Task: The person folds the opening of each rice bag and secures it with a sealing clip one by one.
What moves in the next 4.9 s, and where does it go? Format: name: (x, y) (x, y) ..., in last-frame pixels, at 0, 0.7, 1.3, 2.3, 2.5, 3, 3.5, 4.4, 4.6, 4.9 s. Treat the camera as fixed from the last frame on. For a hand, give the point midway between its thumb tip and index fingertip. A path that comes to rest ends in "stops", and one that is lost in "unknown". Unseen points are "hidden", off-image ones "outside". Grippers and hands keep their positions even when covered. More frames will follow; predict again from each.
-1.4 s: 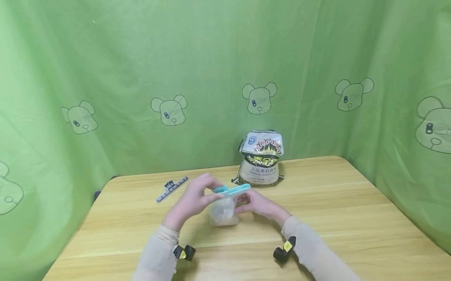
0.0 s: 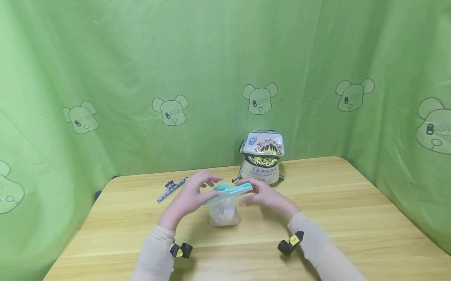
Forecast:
large printed rice bag: (261, 158) (261, 158) (261, 158) (264, 157) (263, 157) (262, 158) (262, 159) (267, 162) (269, 163) (273, 165)
left hand: (232, 186) (228, 176) (254, 159) (276, 143) (281, 147) (281, 157) (267, 160) (269, 163) stops
right hand: (250, 191) (271, 167) (294, 147) (285, 151) (282, 153) (281, 153) (282, 154) (287, 157) (290, 159) (293, 160)

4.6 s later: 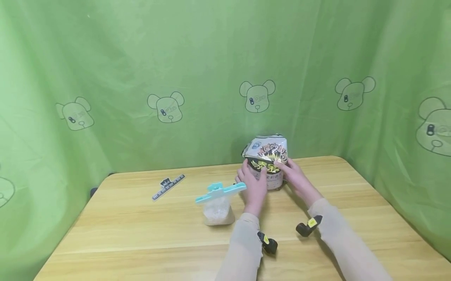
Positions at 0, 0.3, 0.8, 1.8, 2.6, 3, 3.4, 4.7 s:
large printed rice bag: (266, 162) (269, 165) (275, 169) (281, 178) (287, 190) (289, 193) (288, 193) (284, 194)
left hand: (266, 162) (268, 164) (273, 167) (279, 178) (282, 192) (283, 197) (281, 195) (275, 158)
right hand: (287, 158) (290, 160) (296, 164) (304, 172) (315, 185) (320, 188) (325, 188) (297, 159)

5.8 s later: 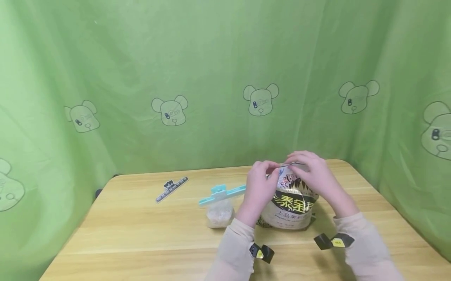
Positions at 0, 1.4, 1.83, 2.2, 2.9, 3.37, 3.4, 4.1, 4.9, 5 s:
left hand: (290, 167) (296, 175) (293, 173) (292, 173) (288, 174) (286, 178) (286, 178) (297, 173) (291, 175) (290, 174)
right hand: (298, 164) (306, 162) (307, 166) stops

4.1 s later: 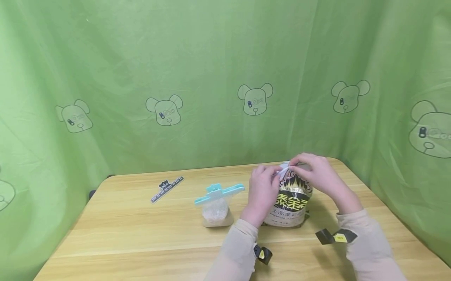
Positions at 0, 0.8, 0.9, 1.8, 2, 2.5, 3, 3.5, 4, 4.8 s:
left hand: (291, 171) (285, 173) (285, 172) (260, 157) (250, 155) (223, 154) (199, 159) (182, 167) (175, 175) (179, 179)

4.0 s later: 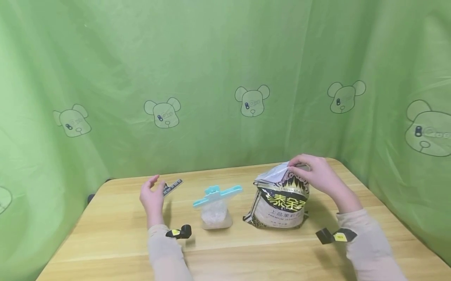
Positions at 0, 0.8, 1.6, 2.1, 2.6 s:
left hand: (173, 178) (178, 182) (178, 188) stops

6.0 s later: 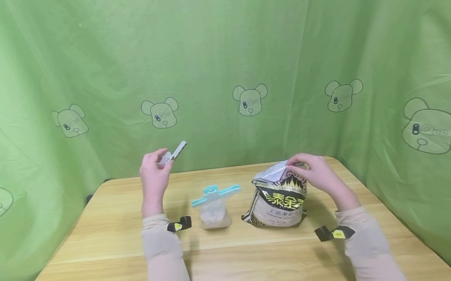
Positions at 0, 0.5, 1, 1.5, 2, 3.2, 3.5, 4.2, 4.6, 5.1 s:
gray patterned sealing clip: (173, 155) (188, 150) (207, 149) (228, 153) (244, 157) (265, 168) (265, 169) (265, 172) stops
left hand: (181, 155) (195, 151) (215, 151) (234, 155) (250, 159) (268, 170) (269, 172) (267, 174) (268, 176) (271, 176)

